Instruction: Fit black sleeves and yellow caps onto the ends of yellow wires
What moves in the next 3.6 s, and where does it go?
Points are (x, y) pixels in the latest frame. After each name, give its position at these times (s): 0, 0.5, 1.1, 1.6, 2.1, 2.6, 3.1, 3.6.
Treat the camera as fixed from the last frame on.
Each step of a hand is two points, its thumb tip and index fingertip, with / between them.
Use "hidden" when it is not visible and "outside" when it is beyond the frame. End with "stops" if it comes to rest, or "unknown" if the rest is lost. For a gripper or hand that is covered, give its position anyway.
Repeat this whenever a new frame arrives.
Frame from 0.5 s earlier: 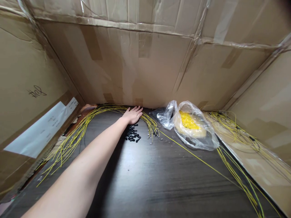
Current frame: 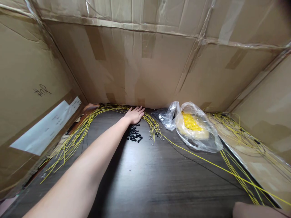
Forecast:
yellow wire with thin black strand: hidden (201, 195) (143, 206) (129, 169) (136, 170) (132, 184) (126, 169) (141, 144)
left hand: (144, 113)/(145, 108) (145, 113)/(145, 108) (130, 112)/(140, 119) (114, 111)/(115, 117) (111, 116)/(109, 122) (112, 118)/(105, 116) (145, 165)/(142, 169) (128, 140)/(127, 144)

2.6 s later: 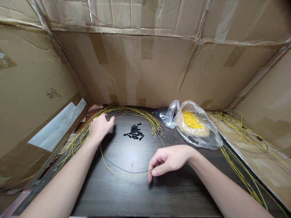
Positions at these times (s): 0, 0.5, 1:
yellow wire with thin black strand: (134, 176) (128, 163) (141, 140)
left hand: (115, 117)/(108, 116) (146, 160)/(143, 163) (130, 137)/(129, 141)
right hand: (154, 178)/(151, 185) (147, 164)/(147, 174) (148, 146)/(150, 155)

